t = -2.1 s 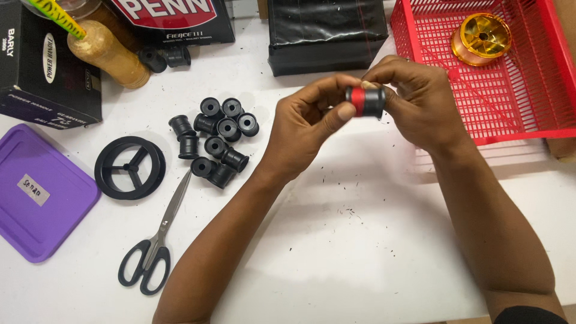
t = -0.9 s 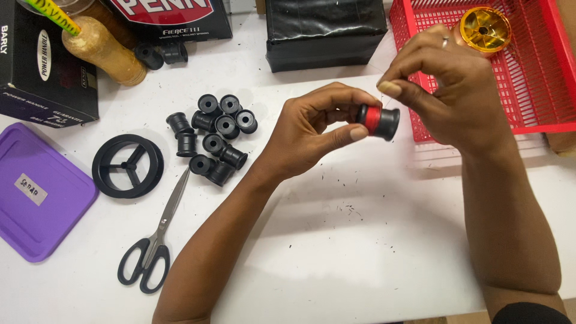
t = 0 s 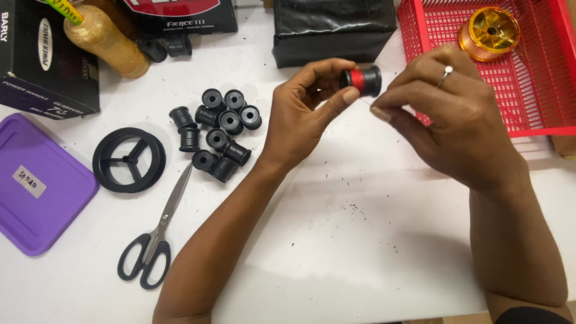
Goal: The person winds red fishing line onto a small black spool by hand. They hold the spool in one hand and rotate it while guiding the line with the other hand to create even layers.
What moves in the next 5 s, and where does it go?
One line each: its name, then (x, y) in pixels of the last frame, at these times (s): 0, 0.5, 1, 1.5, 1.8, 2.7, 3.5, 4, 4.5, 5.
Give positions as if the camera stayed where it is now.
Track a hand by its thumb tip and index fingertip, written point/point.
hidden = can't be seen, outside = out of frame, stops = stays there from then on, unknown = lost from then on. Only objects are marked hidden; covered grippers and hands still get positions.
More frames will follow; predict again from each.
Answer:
small black spool with red line: (362, 81) (379, 112) (366, 90) (346, 71) (345, 73) (376, 111) (345, 69) (362, 87) (378, 113) (381, 121)
left hand: (357, 93)/(351, 67) (368, 119)/(373, 95) (354, 102)/(353, 76) (335, 81)/(332, 57) (337, 83)/(332, 59) (364, 120)/(370, 92) (336, 82)/(329, 56) (359, 102)/(356, 75) (366, 122)/(371, 95) (372, 128)/(376, 103)
right hand: (374, 102)/(382, 104) (377, 77)/(390, 79) (365, 89)/(362, 81) (343, 104)/(351, 109) (350, 104)/(359, 104) (374, 84)/(383, 89) (346, 109)/(351, 104) (367, 95)/(377, 96) (380, 79)/(387, 83) (389, 73)/(401, 80)

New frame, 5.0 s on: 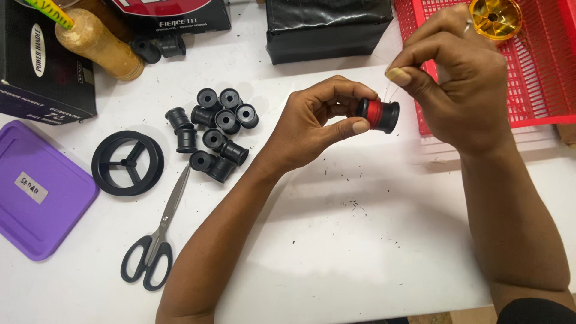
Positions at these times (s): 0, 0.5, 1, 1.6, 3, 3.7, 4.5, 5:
small black spool with red line: (379, 115) (361, 89) (339, 67) (359, 83) (340, 65) (365, 98) (340, 67) (347, 72)
left hand: (369, 123)/(373, 98) (350, 101)/(350, 73) (332, 76)/(326, 54) (354, 96)/(349, 71) (331, 76)/(326, 50) (358, 110)/(359, 80) (332, 80)/(327, 54) (343, 88)/(337, 58)
right hand: (386, 65)/(398, 72) (363, 84)/(358, 77) (336, 99)/(336, 94) (362, 82)/(371, 86) (340, 98)/(348, 100) (365, 76)/(377, 80) (340, 95)/(336, 79) (359, 79)/(369, 85)

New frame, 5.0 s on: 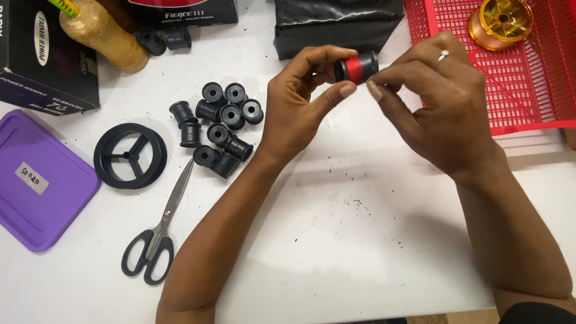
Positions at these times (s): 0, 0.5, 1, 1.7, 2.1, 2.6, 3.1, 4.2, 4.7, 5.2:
small black spool with red line: (358, 68) (368, 83) (367, 86) (372, 89) (371, 92) (372, 94) (371, 91) (375, 89) (378, 111) (364, 97)
left hand: (354, 85)/(348, 54) (364, 100)/(360, 69) (365, 104)/(360, 71) (371, 110)/(367, 76) (370, 113)/(368, 77) (366, 110)/(366, 80) (365, 107)/(363, 76) (368, 93)/(366, 74) (371, 96)/(369, 109) (356, 83)/(367, 83)
right hand: (369, 76)/(379, 83) (377, 87)/(364, 59) (377, 91)/(365, 61) (385, 93)/(368, 69) (382, 96)/(368, 75) (384, 93)/(370, 77) (383, 89)/(372, 75) (407, 74)/(415, 53) (374, 69)/(390, 63) (373, 106)/(361, 75)

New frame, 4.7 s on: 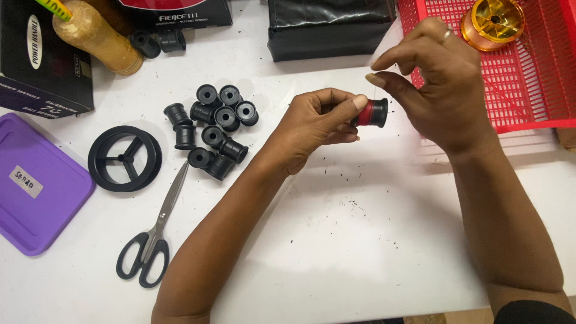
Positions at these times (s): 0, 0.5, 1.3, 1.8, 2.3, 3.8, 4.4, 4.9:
small black spool with red line: (370, 112) (356, 98) (357, 97) (359, 98) (362, 98) (370, 142) (330, 72) (330, 71)
left hand: (363, 98)/(362, 110) (348, 85)/(360, 85) (351, 87)/(362, 83) (355, 97)/(364, 80) (360, 101)/(366, 79) (361, 142)/(375, 125) (318, 63)/(326, 55) (315, 63)/(328, 60)
right hand: (366, 70)/(381, 64) (365, 108)/(353, 76) (367, 103)/(354, 79) (369, 95)/(356, 77) (376, 94)/(363, 76) (405, 28)/(413, 38) (347, 84)/(339, 81) (338, 94)/(342, 94)

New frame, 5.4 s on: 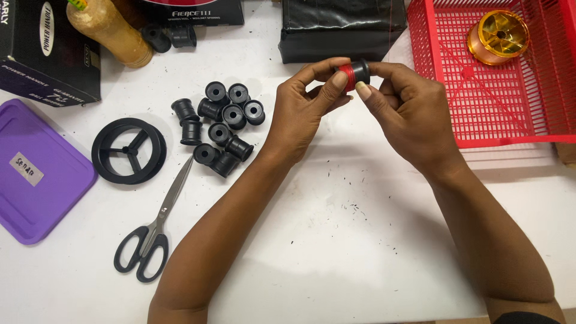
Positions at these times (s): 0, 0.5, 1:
left hand: (345, 75)/(350, 61) (347, 80)/(353, 56) (351, 88)/(354, 58)
right hand: (360, 87)/(359, 67) (366, 84)/(371, 89) (363, 89)/(368, 91)

